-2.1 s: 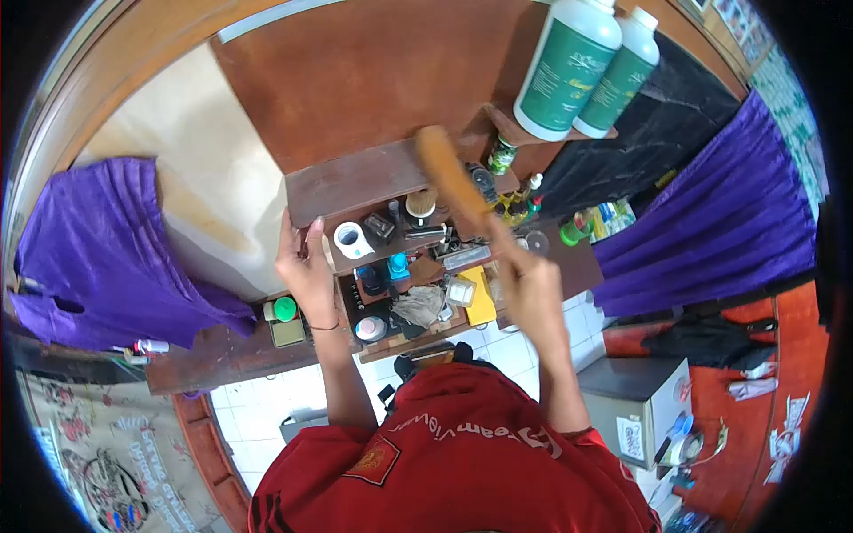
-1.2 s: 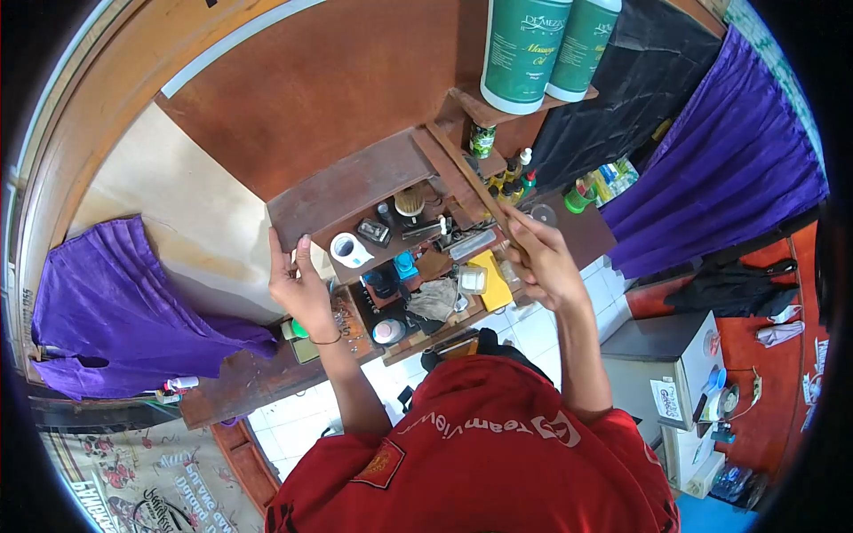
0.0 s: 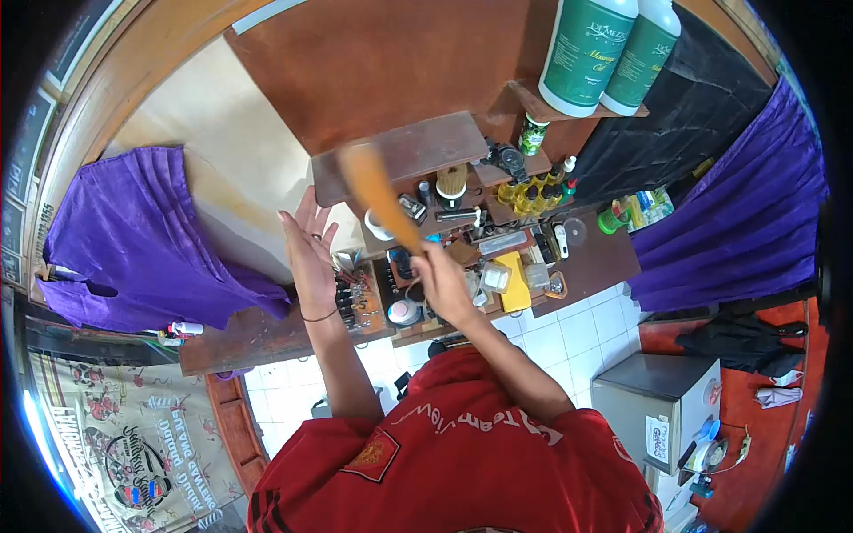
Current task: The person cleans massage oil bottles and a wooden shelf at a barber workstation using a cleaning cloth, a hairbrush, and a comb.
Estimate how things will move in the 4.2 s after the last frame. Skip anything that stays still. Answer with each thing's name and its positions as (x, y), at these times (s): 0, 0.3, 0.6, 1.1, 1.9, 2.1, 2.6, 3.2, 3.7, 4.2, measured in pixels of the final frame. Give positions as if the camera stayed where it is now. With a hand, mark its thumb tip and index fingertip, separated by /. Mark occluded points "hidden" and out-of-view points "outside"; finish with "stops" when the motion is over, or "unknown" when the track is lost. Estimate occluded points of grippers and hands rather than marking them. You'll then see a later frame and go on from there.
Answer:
long wooden hairbrush: (386, 207) (434, 183) (398, 194) (299, 226) (454, 191) (390, 201) (475, 173) (496, 165) (392, 191) (326, 244)
left hand: (279, 211)/(310, 189) (276, 229)/(311, 205) (257, 248)/(290, 217) (312, 239)/(295, 220) (335, 242)/(314, 219) (317, 220)/(309, 203) (315, 221)/(314, 201) (319, 236)/(318, 205) (321, 235)/(318, 202) (326, 238)/(324, 206)
right hand: (420, 255)/(421, 245) (436, 233)/(438, 234) (399, 246)/(401, 243) (340, 291)/(335, 264) (456, 251)/(441, 260) (412, 245)/(407, 263) (500, 217)/(504, 182) (516, 211)/(517, 177) (437, 238)/(434, 206) (383, 278)/(362, 238)

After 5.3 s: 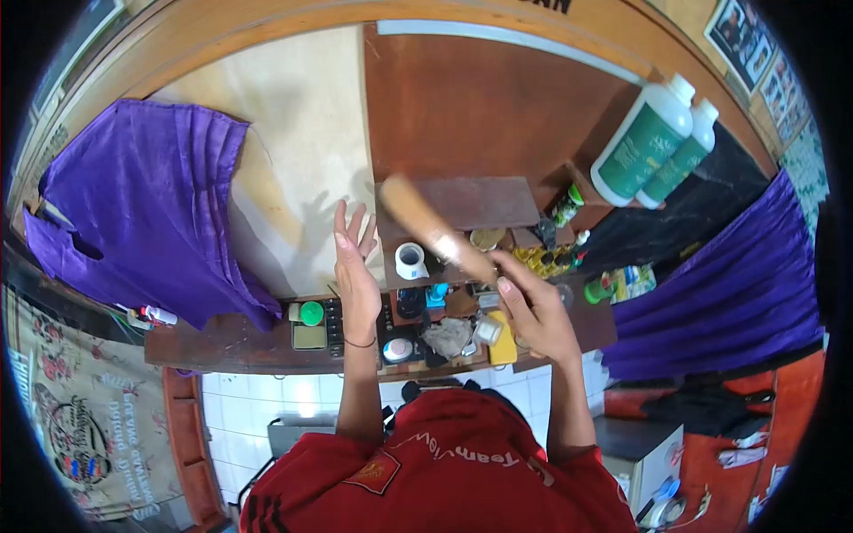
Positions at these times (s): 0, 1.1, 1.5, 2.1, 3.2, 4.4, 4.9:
long wooden hairbrush: (441, 240) (555, 230) (404, 264) (571, 281) (558, 264) (560, 256) (412, 254)
left hand: (335, 235)/(343, 202) (370, 235)/(355, 213) (343, 231)/(360, 212) (429, 236)/(414, 209) (416, 227)/(386, 210) (392, 231)/(400, 217) (341, 235)/(388, 218)
right hand: (504, 287)/(494, 256) (588, 257)/(578, 244) (444, 329)/(442, 282) (582, 334)/(582, 314) (563, 312)/(569, 295) (558, 312)/(571, 295) (458, 315)/(458, 268)

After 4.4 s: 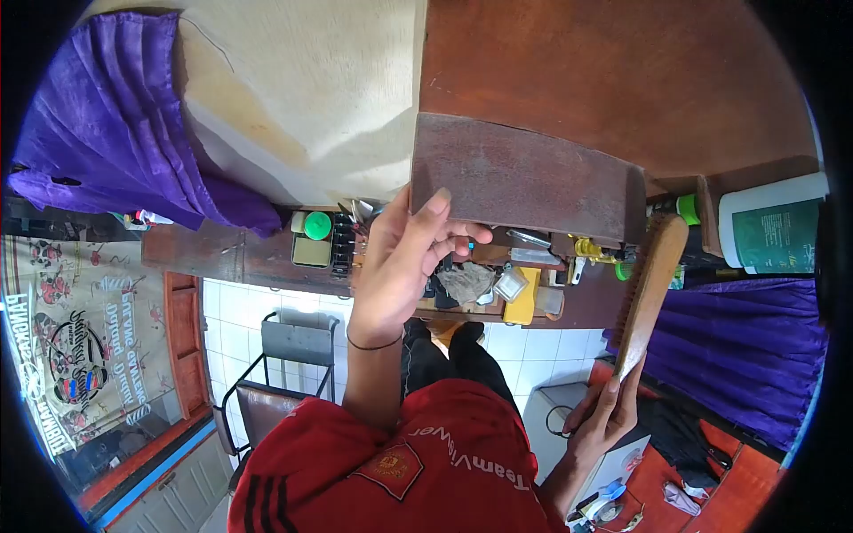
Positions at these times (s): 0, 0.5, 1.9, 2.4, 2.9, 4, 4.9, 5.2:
long wooden hairbrush: (648, 300) (448, 275) (552, 346) (661, 289) (600, 244) (576, 377) (526, 300) (525, 301)
left hand: (437, 212)/(454, 180) (344, 204)/(432, 181) (423, 206)/(430, 181) (454, 261)/(433, 210) (380, 292)/(392, 208) (568, 361)/(560, 336) (481, 285)/(472, 270) (477, 264)/(476, 268)
right hand: (618, 378)/(636, 350) (505, 387)/(532, 324) (568, 389)/(561, 381) (645, 392)/(680, 353) (609, 346)/(604, 306) (575, 400)/(572, 393) (513, 326)/(524, 312) (512, 326)/(523, 315)

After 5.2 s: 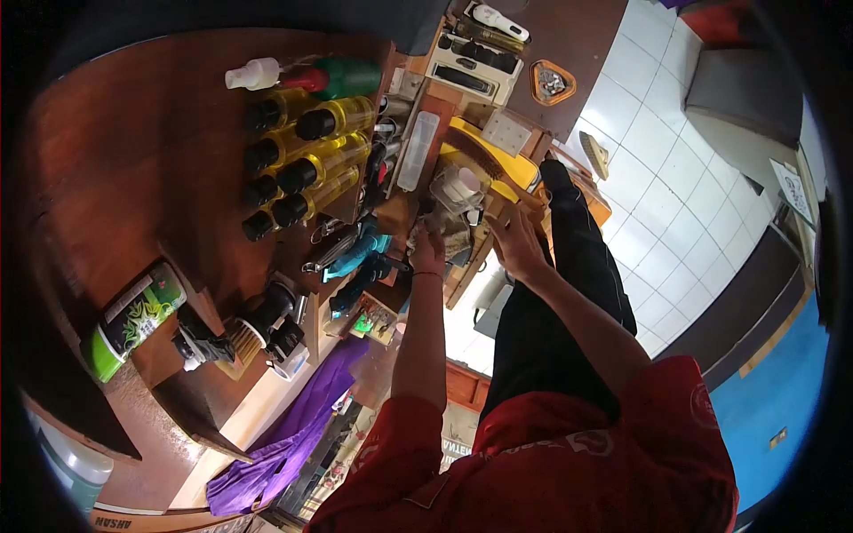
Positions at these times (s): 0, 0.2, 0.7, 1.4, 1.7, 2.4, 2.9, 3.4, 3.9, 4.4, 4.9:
grey cleaning cloth: (441, 227) (441, 234) (384, 384) (184, 466) (227, 470) (223, 472) (199, 469) (188, 451) (209, 476) (188, 459) (212, 472)
left hand: (416, 223)/(422, 221) (423, 242)/(426, 248) (406, 397)/(399, 379) (245, 473)/(236, 454) (252, 476)/(236, 452) (246, 477)/(231, 449) (225, 470)/(221, 451) (236, 467)/(225, 455) (235, 465)/(225, 454) stops
right hand: (497, 236)/(487, 217) (492, 254)/(482, 237) (398, 351)/(383, 359) (206, 474)/(181, 451) (248, 469)/(231, 463) (247, 470)/(227, 468) (227, 473)/(203, 466) (205, 453)/(187, 440) (221, 477)/(199, 466) (203, 466)/(183, 449) (242, 476)/(220, 466)

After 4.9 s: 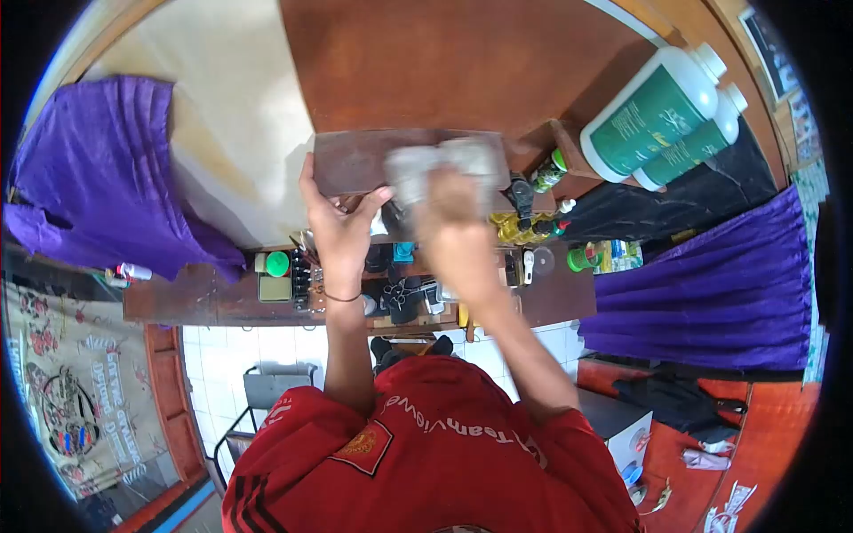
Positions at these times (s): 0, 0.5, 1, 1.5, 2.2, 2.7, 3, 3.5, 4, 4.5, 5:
grey cleaning cloth: (440, 173) (385, 159) (331, 149) (342, 163) (341, 116) (295, 121) (300, 149) (313, 7) outside (305, 99) (391, 131)
left hand: (382, 190)/(315, 155) (333, 174)/(315, 154) (275, 185)/(311, 171) (283, 182)/(313, 166) (283, 183)/(308, 160) (287, 184)/(312, 162) (293, 184)/(310, 162) (418, 191)/(362, 153) (413, 193)/(375, 154) (412, 194)/(381, 156) (388, 198)/(342, 174)
right hand: (422, 211)/(436, 184) (378, 202)/(390, 180) (323, 182)/(331, 158) (343, 195)/(351, 178) (368, 134)/(324, 125) (324, 97)/(285, 85) (352, 150)/(311, 139) (356, 41)/(315, 24) outside (359, 106)/(317, 93) (413, 143)/(383, 134)

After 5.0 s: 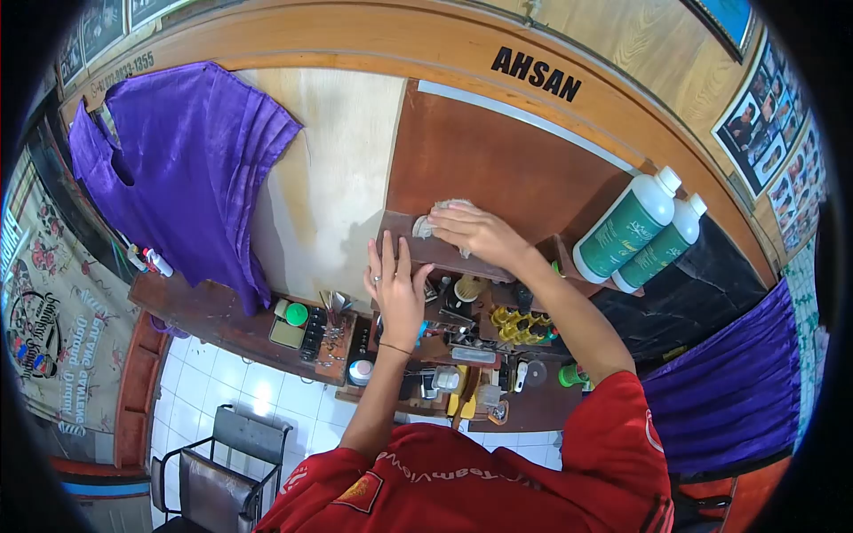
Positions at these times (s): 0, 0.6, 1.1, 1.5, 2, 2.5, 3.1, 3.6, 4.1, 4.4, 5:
grey cleaning cloth: (444, 221) (456, 216) (508, 146) (507, 187) (508, 234) (570, 193) (589, 193) (524, 234) (438, 217) (360, 213) (524, 254)
left hand: (430, 268)/(403, 241) (433, 268)/(405, 240) (432, 270)/(408, 239) (435, 273)/(412, 240) (437, 277)/(415, 241) (436, 277)/(413, 241) (438, 279)/(415, 241) (428, 271)/(404, 239) (400, 257)/(372, 231) (355, 249)/(356, 235) (415, 259)/(402, 236)
right hand: (456, 233)/(438, 222) (474, 232)/(453, 221) (517, 179)/(504, 158) (529, 215)/(519, 205) (512, 249)/(509, 238) (558, 214)/(569, 183) (566, 215)/(588, 185) (506, 254)/(514, 237) (441, 242)/(435, 230) (362, 231)/(358, 204) (522, 262)/(531, 246)

